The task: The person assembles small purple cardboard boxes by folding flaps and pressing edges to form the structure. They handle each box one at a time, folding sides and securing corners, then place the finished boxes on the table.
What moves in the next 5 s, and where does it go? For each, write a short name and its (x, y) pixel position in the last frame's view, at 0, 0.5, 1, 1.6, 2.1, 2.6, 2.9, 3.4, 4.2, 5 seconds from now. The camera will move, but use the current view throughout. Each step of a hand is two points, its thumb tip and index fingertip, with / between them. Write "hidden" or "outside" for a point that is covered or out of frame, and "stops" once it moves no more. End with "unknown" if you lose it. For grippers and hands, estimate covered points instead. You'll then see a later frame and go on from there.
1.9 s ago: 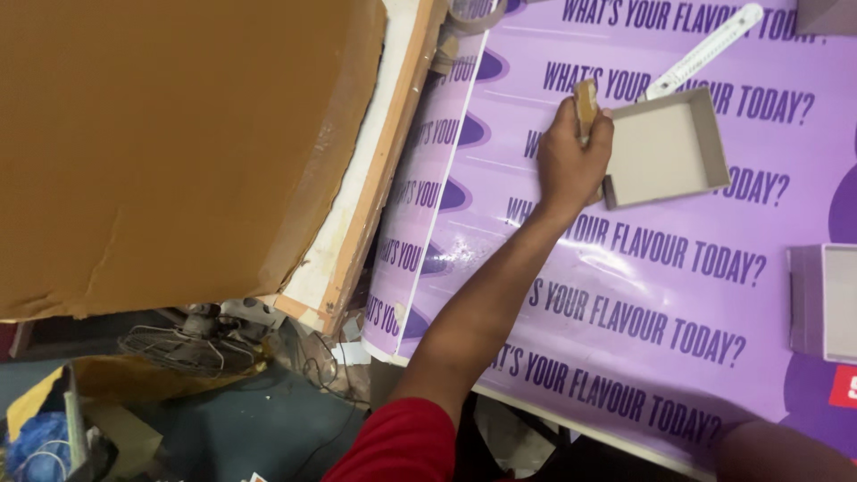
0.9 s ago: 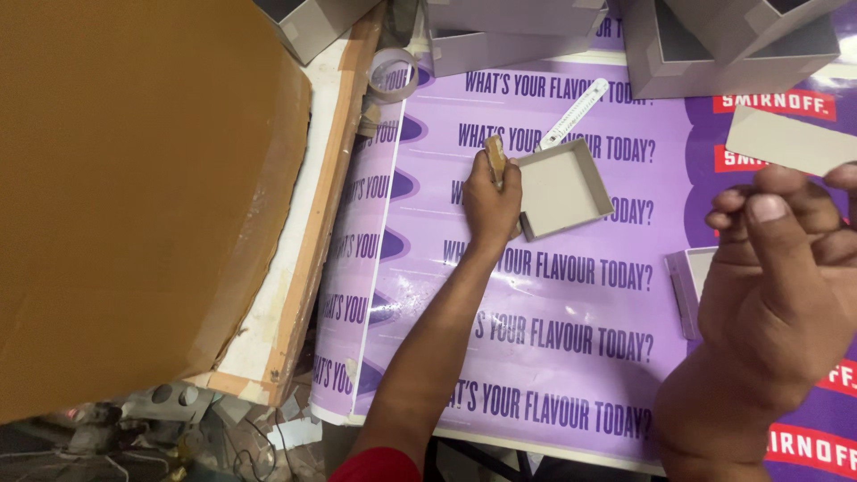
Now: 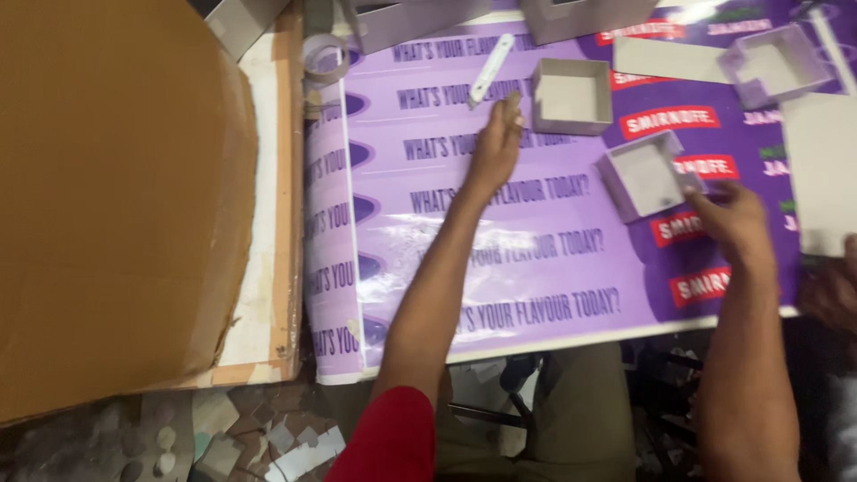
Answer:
flat wooden creasing stick: (516, 110) (513, 188) (459, 234) (460, 239) (461, 243) (487, 265) (502, 278) (483, 266) (450, 246) (430, 243)
small purple printed box: (651, 177) (564, 211) (500, 241) (498, 259) (498, 237) (497, 242) (502, 252) (460, 240) (459, 250) (469, 244)
left hand: (521, 111)/(518, 85) (497, 206)/(509, 185) (447, 253)/(444, 238) (465, 278)/(466, 270) (458, 251)/(460, 245) (471, 265)/(470, 257) (488, 298)/(497, 278) (421, 246)/(419, 234) (443, 271)/(438, 261) (424, 255)/(421, 244)
right hand: (684, 183)/(716, 178) (592, 213)/(596, 193) (496, 247)/(491, 191) (480, 229)/(484, 201) (506, 243)/(521, 203) (503, 276)/(524, 232) (507, 271)/(532, 220) (477, 256)/(479, 213) (485, 249)/(491, 220) (486, 253)/(503, 232)

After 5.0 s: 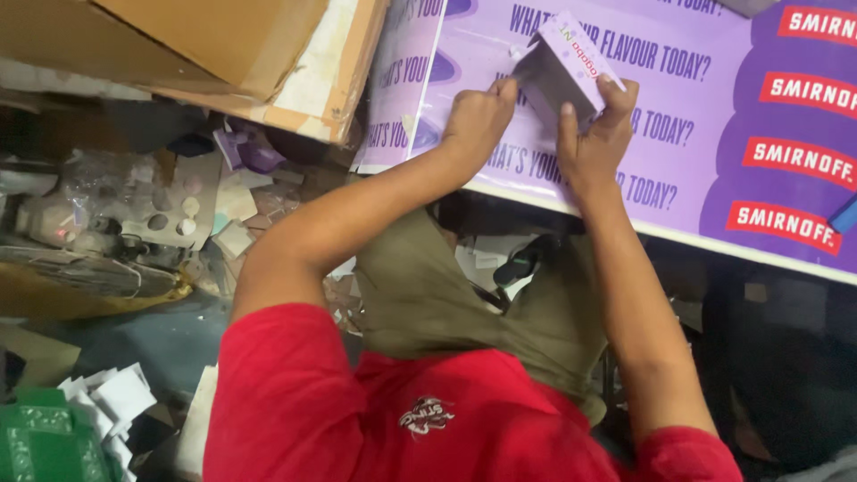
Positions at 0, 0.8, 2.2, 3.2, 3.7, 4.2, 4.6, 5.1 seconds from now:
flat wooden creasing stick: (510, 80) (565, 134) (480, 21) outside (514, 100) (521, 133) (524, 117) (508, 110)
small purple printed box: (568, 71) (595, 68) (516, 107) (497, 111) (499, 124) (487, 107) (497, 104) (496, 114)
left hand: (498, 92)/(501, 78) (543, 162)/(536, 150) (471, 42)/(485, 9) (449, 5)/(434, 21) (502, 111)/(516, 80) (500, 130)/(514, 108) (495, 104)/(514, 76) (490, 116)/(497, 96)
right hand: (570, 103)/(604, 78) (614, 77)/(663, 44) (526, 161)/(525, 140) (506, 153)/(506, 128) (502, 181)/(497, 163) (493, 152)/(486, 139) (507, 144)/(493, 122) (488, 168)/(493, 151)

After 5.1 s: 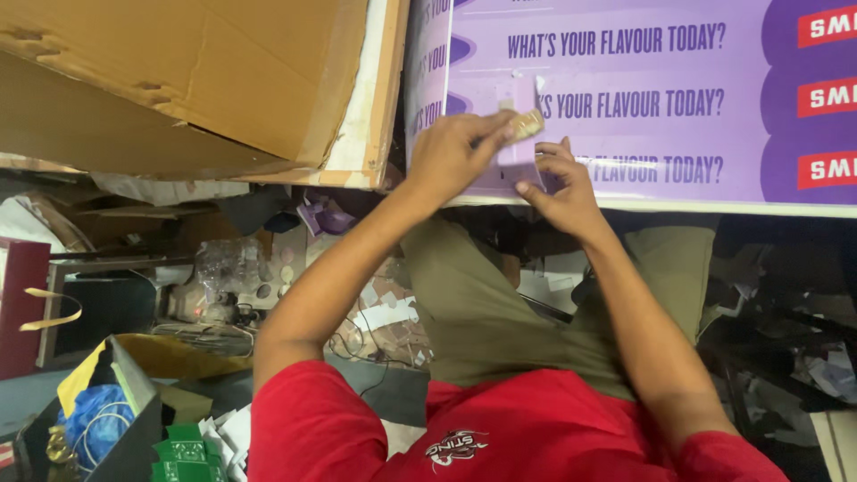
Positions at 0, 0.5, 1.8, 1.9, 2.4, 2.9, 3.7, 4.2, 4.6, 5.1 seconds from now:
flat wooden creasing stick: (521, 127) (512, 82) (549, 139) (559, 155) (530, 82) (489, 64) (502, 73) (556, 74) (511, 181) (558, 60)
small purple printed box: (516, 134) (526, 131) (543, 124) (535, 121) (535, 131) (531, 131) (569, 138) (586, 125) (578, 122) (588, 126)
left hand: (504, 136)/(509, 117) (504, 99)/(508, 71) (543, 145)/(549, 123) (541, 159)/(552, 136) (520, 97)/(518, 79) (485, 66)/(492, 52) (498, 80)/(493, 67) (574, 83)/(592, 70) (534, 183)/(550, 176) (555, 82)/(550, 78)
right hand: (519, 183)/(522, 167) (530, 168)/(523, 155) (538, 181)/(539, 159) (538, 174)/(534, 159) (543, 160)/(534, 146) (534, 187)/(536, 155) (622, 131)/(626, 122) (587, 172)/(654, 77) (581, 171)/(643, 84) (578, 180)/(653, 82)

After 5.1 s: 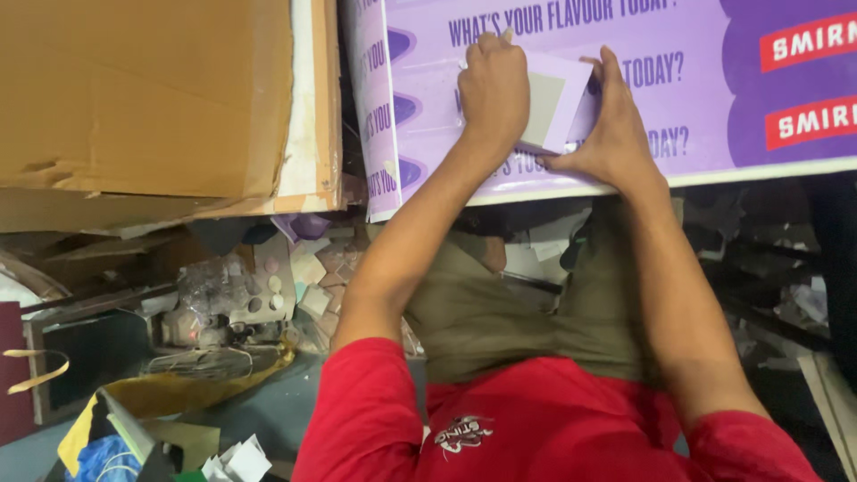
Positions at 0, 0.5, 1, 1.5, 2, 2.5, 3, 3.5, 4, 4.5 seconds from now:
flat wooden creasing stick: (506, 36) (580, 59) (527, 121) (451, 136) outside (588, 2) (606, 60) outside (579, 67) (571, 54)
small purple printed box: (546, 104) (541, 103) (537, 95) (561, 69) (579, 30) (588, 41) (567, 24) (575, 37) (534, 21) (525, 31)
left hand: (506, 60)/(500, 57) (565, 84)/(571, 67) (549, 148)/(558, 136) (463, 143)/(472, 122) outside (566, 39)/outside (584, 80)/(600, 43) outside (580, 70)/(578, 39) (571, 52)/(566, 37)
right hand: (545, 162)/(608, 48) (542, 165)/(620, 45) (544, 160)/(599, 51) (590, 72)/(601, 39) (594, 65)/(639, 6) (561, 85)/(638, 14) (566, 65)/(599, 25) (535, 88)/(595, 35) (544, 77)/(579, 45) (530, 96)/(564, 65)

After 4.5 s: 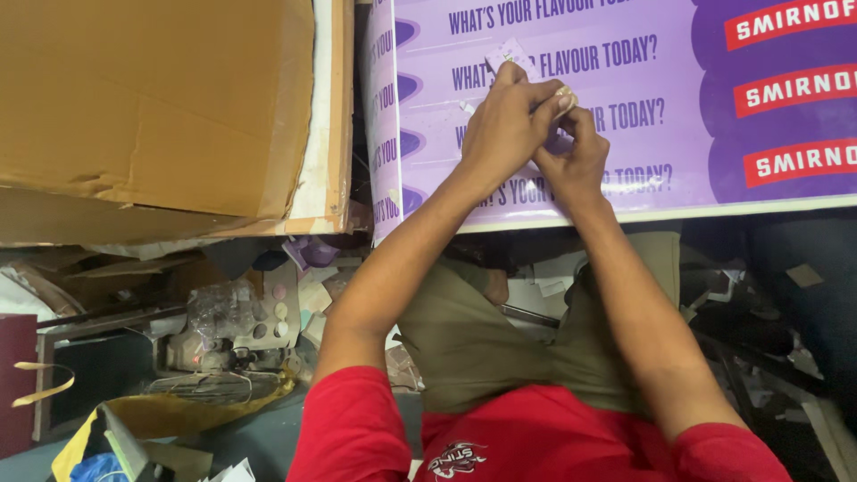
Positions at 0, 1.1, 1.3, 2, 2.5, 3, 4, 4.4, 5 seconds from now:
flat wooden creasing stick: (562, 100) (484, 95) (555, 150) (465, 82) (552, 86) (543, 27) (446, 96) (491, 55) (435, 118)
small purple printed box: (522, 80) (537, 101) (529, 86) (513, 69) (535, 100) (543, 102) (509, 120) stops
left hand: (562, 99)/(558, 86) (518, 86)/(530, 61) (536, 153)/(555, 136) (468, 96)/(465, 71) (540, 96)/(548, 67) (538, 35)/(536, 17) (483, 91)/(472, 86) (533, 72)/(532, 68) (477, 131)/(481, 121)
right hand: (527, 137)/(558, 110) (523, 139)/(557, 104) (527, 134)/(566, 94) (515, 86)/(547, 50) (530, 142)/(563, 93) (526, 138)/(558, 88) (489, 174)/(520, 151) (500, 171)/(539, 135) (498, 174)/(540, 133)

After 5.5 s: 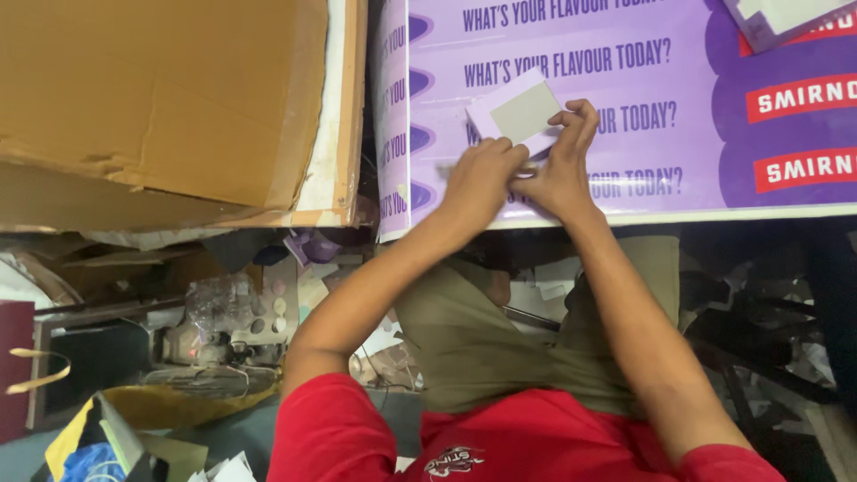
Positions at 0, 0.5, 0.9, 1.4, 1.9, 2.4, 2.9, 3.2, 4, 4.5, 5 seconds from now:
flat wooden creasing stick: (489, 170) (520, 106) (460, 40) (440, 77) stops
small purple printed box: (517, 115) (525, 139) (525, 115) (614, 75) (704, 81) (835, 79) stops
small purple printed box: (783, 15) (783, 15) (783, 15) (783, 15) (783, 15) (783, 15) (777, 23) (649, 75) (545, 149) stops
left hand: (516, 176)/(523, 167) (548, 140)/(557, 136) (487, 31)/(504, 15) (456, 61)/(468, 43) (457, 68)/(466, 48) (458, 69)/(466, 49) (464, 68)/(467, 45) (461, 73)/(465, 47) (455, 62)/(457, 51) (453, 63)/(456, 55) (453, 65)/(454, 58)
right hand: (508, 172)/(557, 122) (500, 181)/(576, 98) (505, 163)/(595, 82) (663, 122)/(632, 102) (789, 127)/(721, 114) (809, 102)/(786, 105) (744, 33)/outside (640, 128)/(639, 115) (550, 99)/(540, 85) (542, 101)/(541, 84) (550, 104)/(555, 94)

